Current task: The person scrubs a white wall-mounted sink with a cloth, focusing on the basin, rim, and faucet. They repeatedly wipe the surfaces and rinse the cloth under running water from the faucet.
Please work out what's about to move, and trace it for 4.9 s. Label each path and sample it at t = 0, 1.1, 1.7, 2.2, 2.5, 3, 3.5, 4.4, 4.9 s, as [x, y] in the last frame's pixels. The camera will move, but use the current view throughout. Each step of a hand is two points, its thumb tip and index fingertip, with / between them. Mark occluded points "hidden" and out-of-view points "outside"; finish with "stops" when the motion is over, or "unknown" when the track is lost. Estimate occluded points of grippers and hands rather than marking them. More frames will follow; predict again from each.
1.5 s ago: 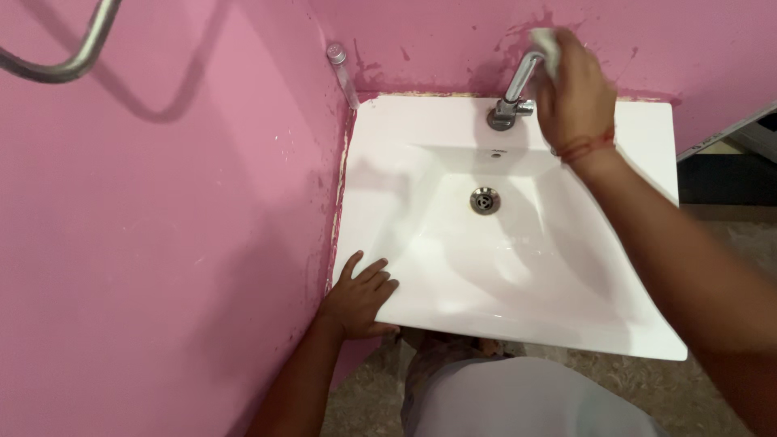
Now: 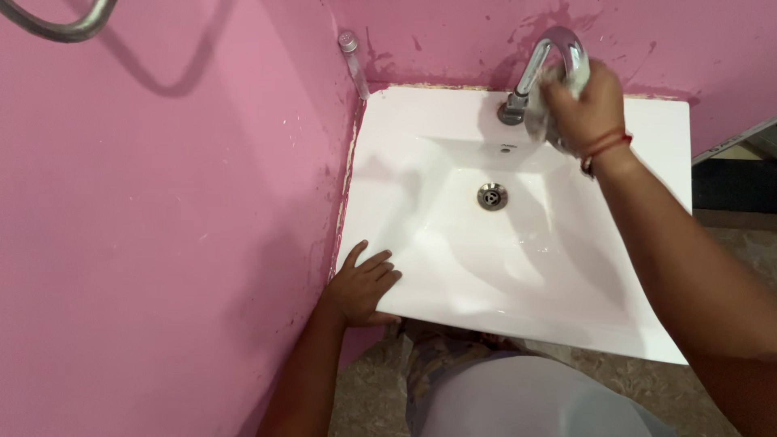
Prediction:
pale grey-green cloth: [549, 107] [567, 79] [525, 114] [541, 79] [515, 129] [529, 88] [520, 96] [531, 59] [518, 51]
chrome swivel faucet spout: [568, 51] [568, 85] [547, 73] [541, 118] [548, 78] [556, 120] [561, 89] [580, 50] [593, 23]
right hand: [546, 78]/[553, 77] [557, 30]/[544, 51] [522, 84]/[522, 90] [550, 25]/[533, 49] [512, 103]/[514, 98] [541, 35]/[524, 57] [524, 51]/[532, 61] [507, 94]/[534, 59] [539, 7]/[526, 32]

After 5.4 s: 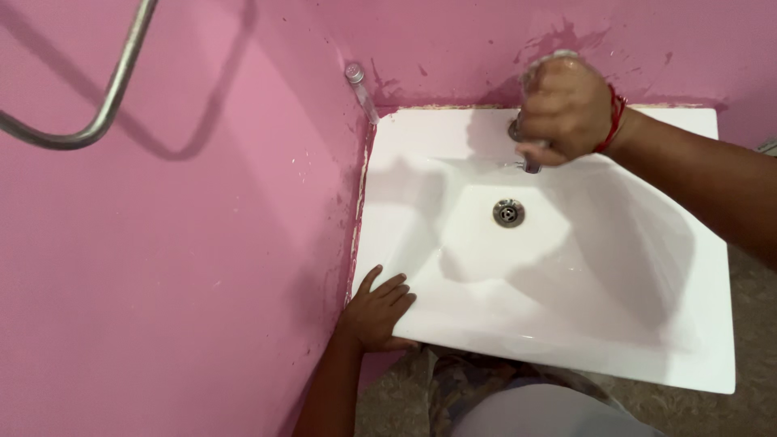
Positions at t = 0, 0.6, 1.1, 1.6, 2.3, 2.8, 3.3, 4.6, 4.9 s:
pale grey-green cloth: [546, 63] [529, 79] [552, 91] [531, 75] [536, 135] [535, 78] [537, 120] [530, 103] [532, 84]
right hand: [519, 136]/[536, 125] [551, 35]/[543, 70] [502, 155]/[525, 152] [556, 32]/[545, 72] [500, 185]/[491, 185] [545, 51]/[536, 70] [503, 183]/[508, 181] [531, 75]/[536, 84] [566, 30]/[549, 63]

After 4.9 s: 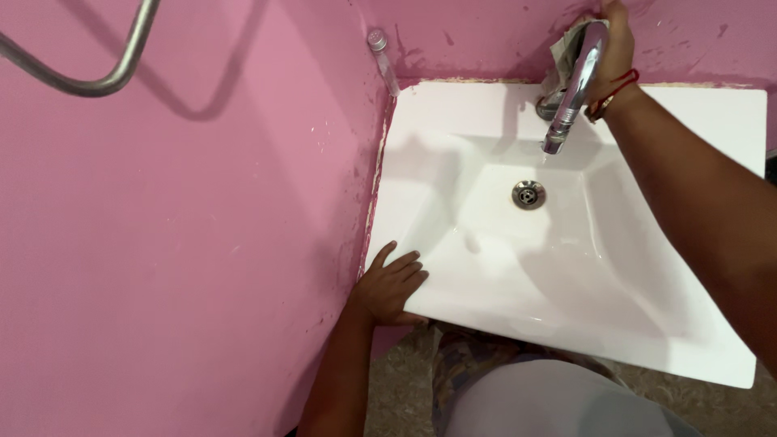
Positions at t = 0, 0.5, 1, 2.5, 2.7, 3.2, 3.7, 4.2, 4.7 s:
pale grey-green cloth: [565, 58] [566, 64] [564, 92] [572, 78] [550, 109] [595, 154] [588, 75] [618, 77] [539, 74]
chrome swivel faucet spout: [580, 83] [580, 83] [580, 83] [558, 133] [594, 41] [582, 77] stops
right hand: outside/[584, 36] [579, 34]/[589, 54] [559, 125]/[576, 80] [612, 10]/[574, 56] [564, 61]/[548, 82] [592, 123]/[588, 129] [558, 108]/[573, 69] [622, 64]/[625, 43] [595, 64]/[552, 56]

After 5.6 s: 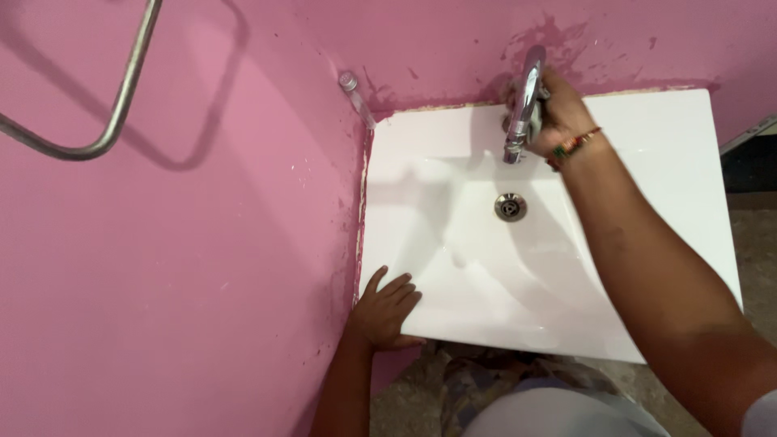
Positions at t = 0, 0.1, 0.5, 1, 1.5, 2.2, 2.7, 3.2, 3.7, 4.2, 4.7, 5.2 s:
pale grey-green cloth: [534, 112] [553, 103] [501, 96] [506, 88] [509, 85] [508, 75] [499, 90] [504, 74] hidden hidden hidden [510, 96]
right hand: [537, 58]/[527, 71] [554, 46]/[543, 59] [501, 63]/[505, 71] [512, 45]/[502, 67] [515, 40]/[500, 58] [529, 31]/[507, 54] [511, 55]/[509, 79] [518, 56]/[518, 69] [471, 157]/[501, 154] [498, 98]/[499, 110] [480, 171]/[507, 161] [511, 61]/[516, 74]

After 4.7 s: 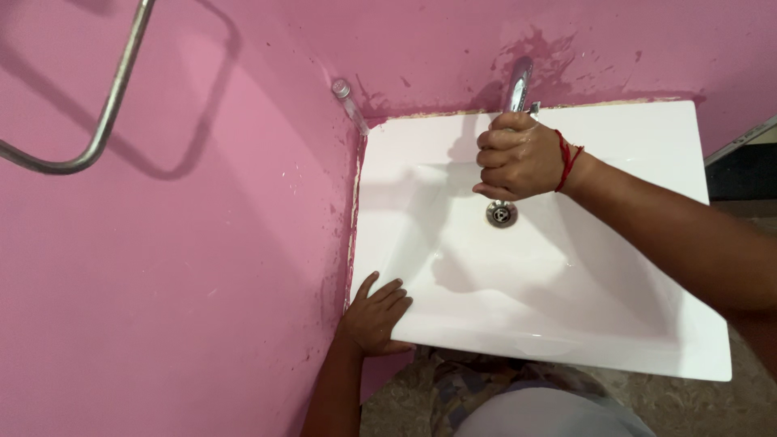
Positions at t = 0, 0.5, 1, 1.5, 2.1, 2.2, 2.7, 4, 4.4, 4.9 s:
pale grey-green cloth: hidden [505, 112] [522, 85] [505, 113] [528, 150] [534, 160] [529, 85] [527, 146] [515, 84] [535, 150]
chrome swivel faucet spout: [518, 90] [518, 90] [518, 90] [526, 72] [535, 99] [539, 103] [533, 114] [537, 106] [534, 120] [541, 108]
right hand: [474, 187]/[501, 176] [506, 79]/[511, 90] [513, 94]/[506, 89] [496, 145]/[534, 81] [511, 176]/[514, 157] [510, 184]/[516, 170] [535, 50]/[512, 57] [515, 167]/[510, 152] [538, 34]/[511, 62] [513, 163]/[511, 155]

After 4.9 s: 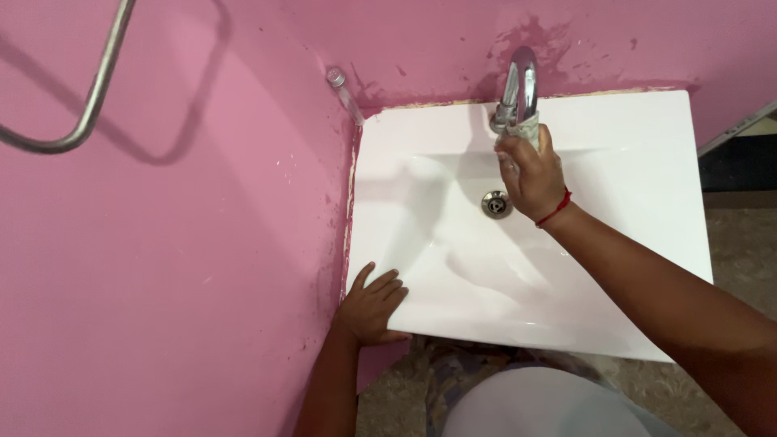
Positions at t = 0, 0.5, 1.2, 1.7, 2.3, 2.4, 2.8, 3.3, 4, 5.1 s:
pale grey-green cloth: [522, 134] [511, 133] [515, 91] [500, 91] [514, 91] [513, 117] [507, 125] [514, 154] [563, 98] [500, 82]
chrome swivel faucet spout: [527, 90] [523, 80] [518, 57] [518, 51] [519, 60] [521, 74] [521, 77] [520, 91] stops
right hand: [501, 147]/[498, 139] [500, 136]/[489, 113] [509, 97]/[531, 56] [494, 93]/[506, 65] [502, 106]/[509, 69] [498, 134]/[488, 112] [499, 146]/[503, 149] [526, 138]/[536, 117] [558, 122]/[573, 80] [499, 78]/[518, 38]

